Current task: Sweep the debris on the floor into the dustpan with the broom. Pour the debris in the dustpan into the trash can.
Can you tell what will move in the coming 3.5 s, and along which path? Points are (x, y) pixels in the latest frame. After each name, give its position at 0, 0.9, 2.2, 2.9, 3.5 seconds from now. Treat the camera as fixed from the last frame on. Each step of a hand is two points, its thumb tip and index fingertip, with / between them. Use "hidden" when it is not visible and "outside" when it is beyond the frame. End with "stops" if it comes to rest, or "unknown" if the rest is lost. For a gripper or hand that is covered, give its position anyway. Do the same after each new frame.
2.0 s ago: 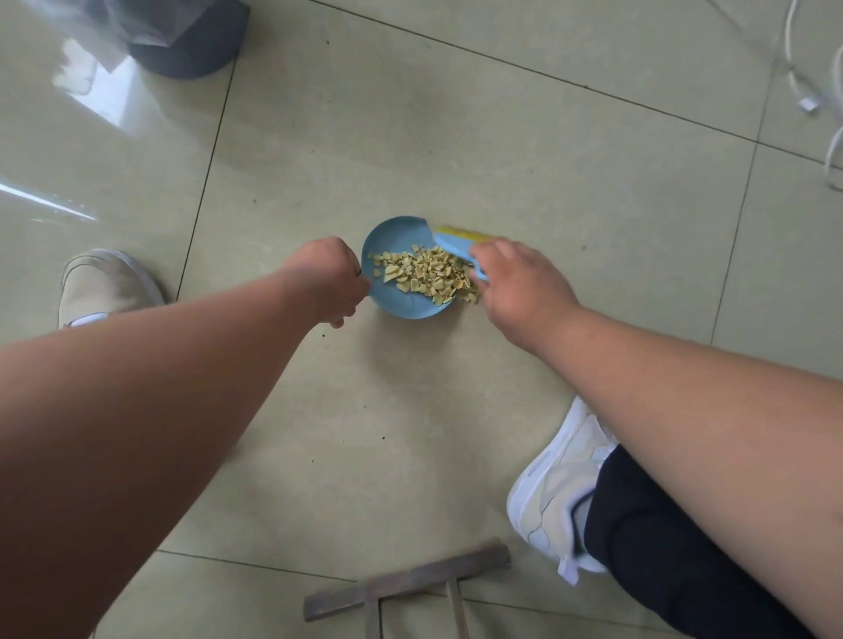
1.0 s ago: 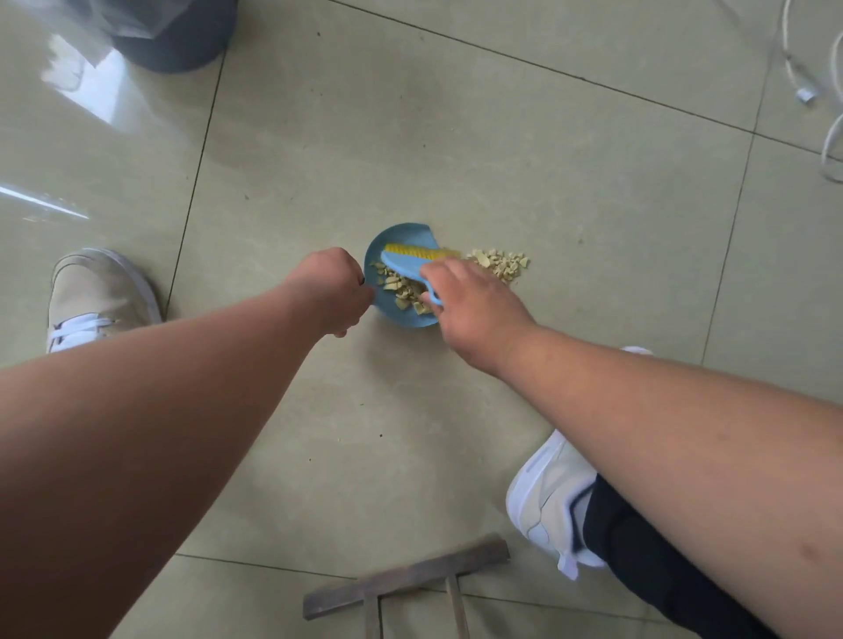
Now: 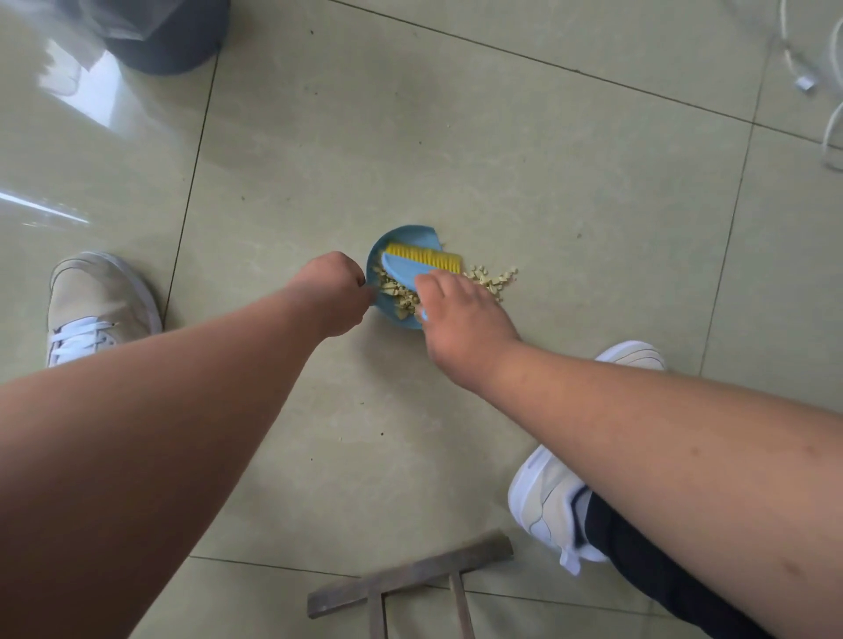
small blue dustpan: (406, 277) (411, 216) outside outside outside
blue hand broom with yellow bristles: (419, 266) (491, 138) outside outside outside
pile of pale yellow debris: (402, 292) (416, 228) outside outside outside
left hand: (365, 295)/(353, 311) (351, 247)/(338, 275) outside outside outside
right hand: (430, 309)/(424, 291) (540, 72)/(548, 105) outside outside outside

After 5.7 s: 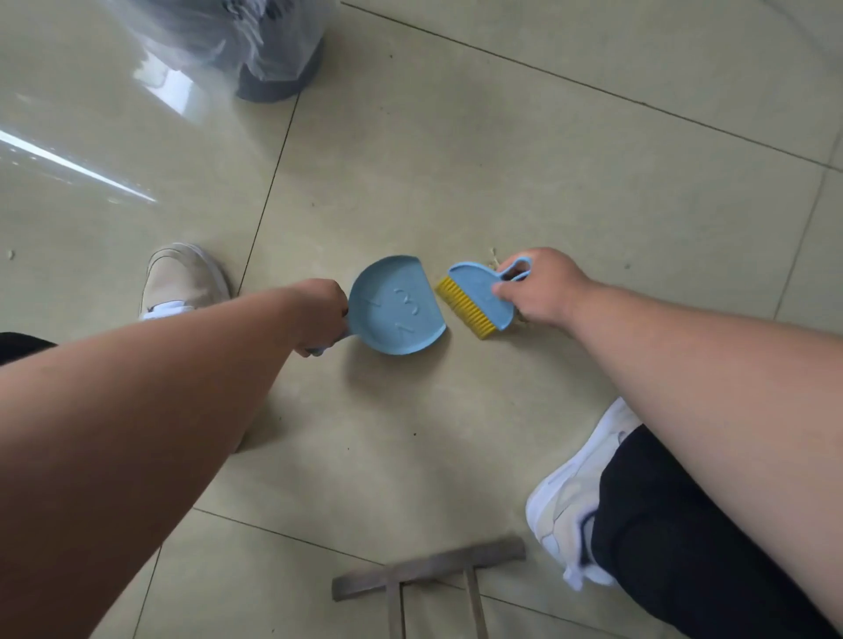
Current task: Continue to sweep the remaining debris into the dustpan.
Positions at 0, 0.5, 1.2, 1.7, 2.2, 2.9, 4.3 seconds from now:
small blue dustpan: (395, 306) (396, 291) (426, 315) (443, 319) (452, 316) (437, 326) (410, 339)
blue hand broom with yellow bristles: (478, 295) (535, 169) (524, 279) (587, 277) (462, 307) (583, 297) (509, 317)
smaller pile of pale yellow debris: (512, 300) (512, 300) (514, 306) (518, 307) (458, 314) (452, 331) (414, 345)
left hand: (340, 330)/(325, 345) (351, 315)/(336, 332) (376, 338)/(365, 350) (396, 332)/(390, 333) (418, 338)/(411, 341) (392, 338)/(385, 335) (357, 342)/(351, 348)
right hand: (497, 290)/(495, 283) (562, 176)/(559, 170) (566, 296)/(543, 277) (604, 305)/(597, 295) (486, 331)/(473, 322) (590, 324)/(586, 318) (509, 344)/(515, 333)

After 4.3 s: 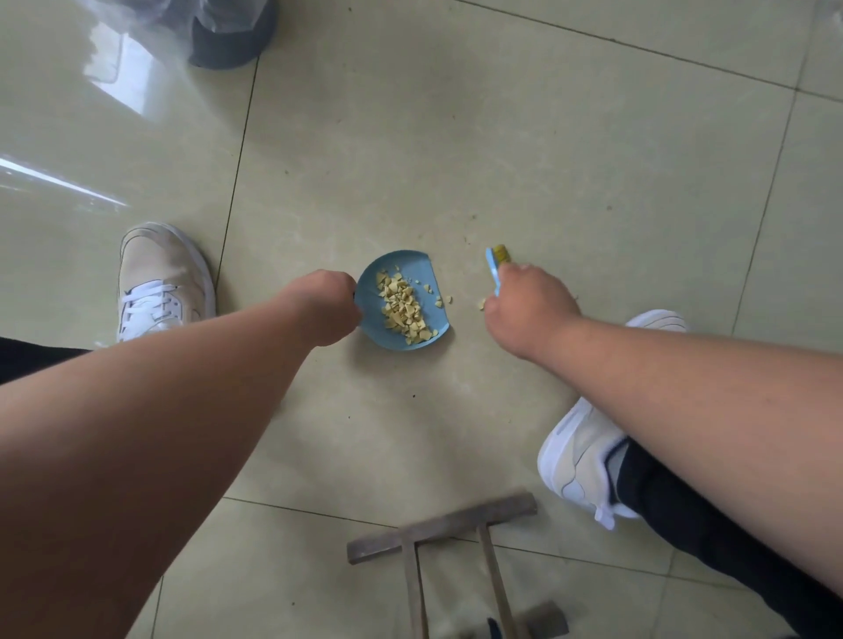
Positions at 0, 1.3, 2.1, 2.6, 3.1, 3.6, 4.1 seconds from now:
small blue dustpan: (400, 300) (404, 314) (383, 312) (388, 310) (385, 303) stops
blue hand broom with yellow bristles: (497, 265) (431, 290) (468, 269) (475, 233) (440, 263) (455, 252) (419, 288)
smaller pile of pale yellow debris: (404, 307) (408, 320) (385, 320) (390, 317) (388, 311) stops
left hand: (347, 308)/(341, 314) (347, 327)/(349, 338) (323, 328)/(325, 345) (325, 330)/(331, 342) (327, 327)/(332, 342) (323, 328)/(330, 344) (328, 338)/(340, 355)
right hand: (499, 292)/(505, 282) (437, 310)/(443, 310) (479, 291)/(480, 288) (493, 232)/(488, 236) (452, 281)/(450, 275) (472, 253)/(472, 255) (437, 294)/(428, 294)

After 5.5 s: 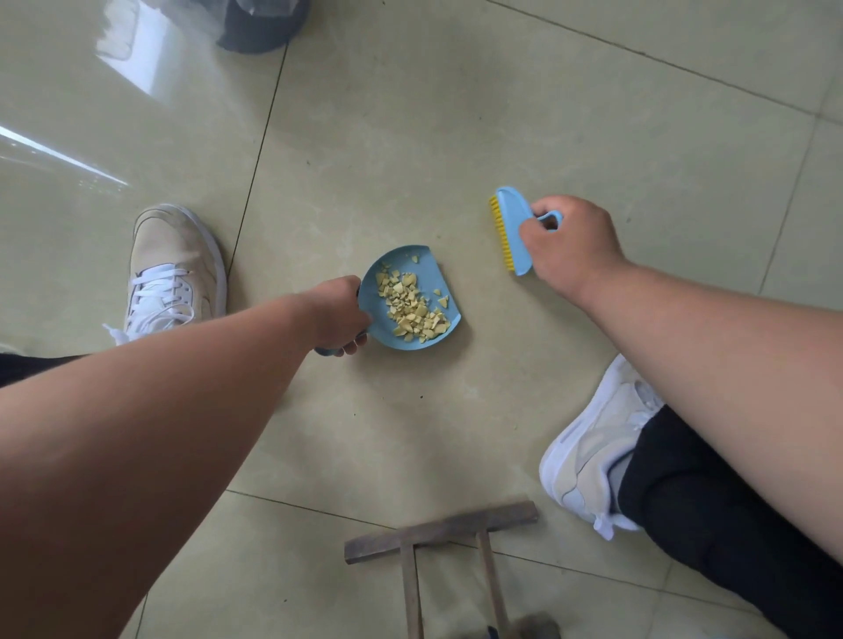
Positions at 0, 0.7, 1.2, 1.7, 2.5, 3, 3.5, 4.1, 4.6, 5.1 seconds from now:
small blue dustpan: (407, 298) (452, 272) (407, 269) (388, 275) (511, 255) (506, 277) (482, 310) (479, 293) (385, 298) (349, 298)
blue hand broom with yellow bristles: (512, 231) (551, 213) (530, 178) (449, 236) (671, 202) (544, 241) (640, 288) (545, 274) (505, 249) (460, 250)
smaller pile of pale yellow debris: (410, 307) (454, 281) (409, 277) (390, 283) (513, 263) (507, 284) (485, 317) (478, 302) (387, 307) (350, 306)
left hand: (356, 317)/(365, 318) (402, 296)/(407, 304) (357, 295)/(365, 300) (335, 300)/(344, 305) (455, 271)/(466, 274) (457, 292)/(459, 300) (434, 317)/(437, 319) (426, 304)/(433, 307) (338, 306)/(341, 307) (296, 310)/(305, 312)
right hand: (534, 222)/(534, 231) (563, 235)/(558, 232) (546, 197)/(542, 202) (461, 262)/(460, 246) (683, 220)/(679, 226) (563, 255)/(560, 266) (647, 308)/(661, 313) (562, 261)/(565, 272) (511, 266)/(520, 269) (480, 257)/(486, 262)

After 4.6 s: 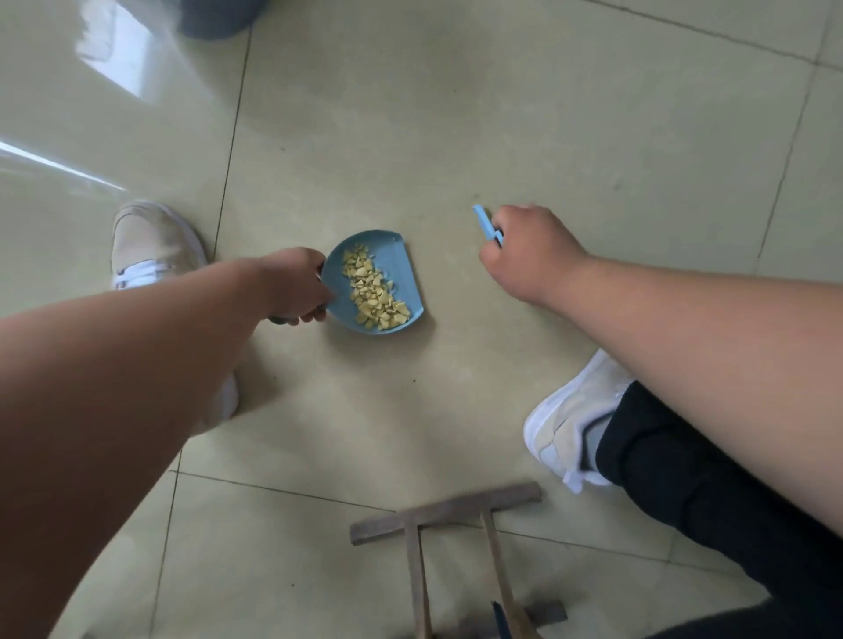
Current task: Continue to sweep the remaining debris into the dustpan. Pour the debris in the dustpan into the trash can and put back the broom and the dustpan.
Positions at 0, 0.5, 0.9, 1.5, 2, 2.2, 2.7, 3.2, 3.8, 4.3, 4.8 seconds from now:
small blue dustpan: (370, 282) (327, 284) (390, 291) (436, 296) (422, 296) (425, 295) (455, 297) (356, 92) outside outside outside
blue hand broom with yellow bristles: (487, 224) (429, 226) (546, 254) (523, 239) (475, 251) (559, 202) (506, 277) (430, 37) outside outside outside
smaller pile of pale yellow debris: (373, 291) (342, 293) (386, 296) (423, 303) (420, 300) (421, 299) (443, 305) (388, 148) outside outside outside
left hand: (322, 293)/(327, 294) (281, 300)/(291, 301) (338, 303)/(340, 310) (380, 306)/(383, 309) (373, 309)/(377, 309) (374, 306)/(379, 308) (398, 308)/(404, 308) (301, 149)/(316, 160) outside outside outside
right hand: (494, 241)/(504, 244) (459, 233)/(467, 238) (559, 275)/(562, 274) (545, 228)/(538, 241) (503, 240)/(493, 252) (578, 205)/(587, 216) (507, 257)/(512, 271) outside/(468, 11) outside outside outside

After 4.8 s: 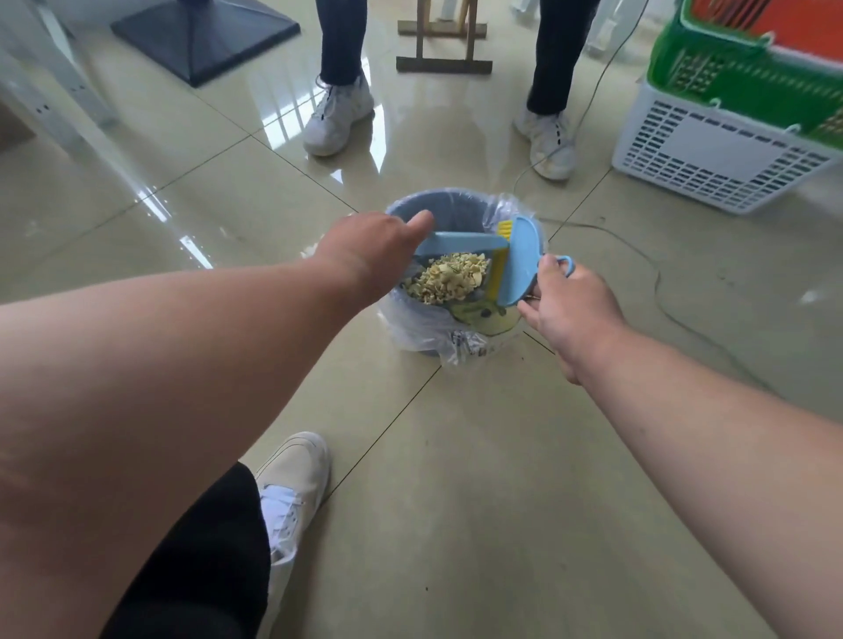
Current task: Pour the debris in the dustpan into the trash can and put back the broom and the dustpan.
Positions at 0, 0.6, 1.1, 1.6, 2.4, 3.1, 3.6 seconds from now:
small blue dustpan: (457, 246) (572, 298) (841, 536) outside outside outside outside
blue hand broom with yellow bristles: (516, 261) (627, 291) outside outside outside outside outside
left hand: (391, 241)/(411, 223) (477, 311)/(507, 311) (692, 444)/(690, 477) (791, 575)/outside (763, 614)/(759, 635) outside (705, 523)/(704, 469)
right hand: (548, 256)/(525, 276) (706, 288)/(660, 299) outside outside outside outside (824, 632)/(822, 563)

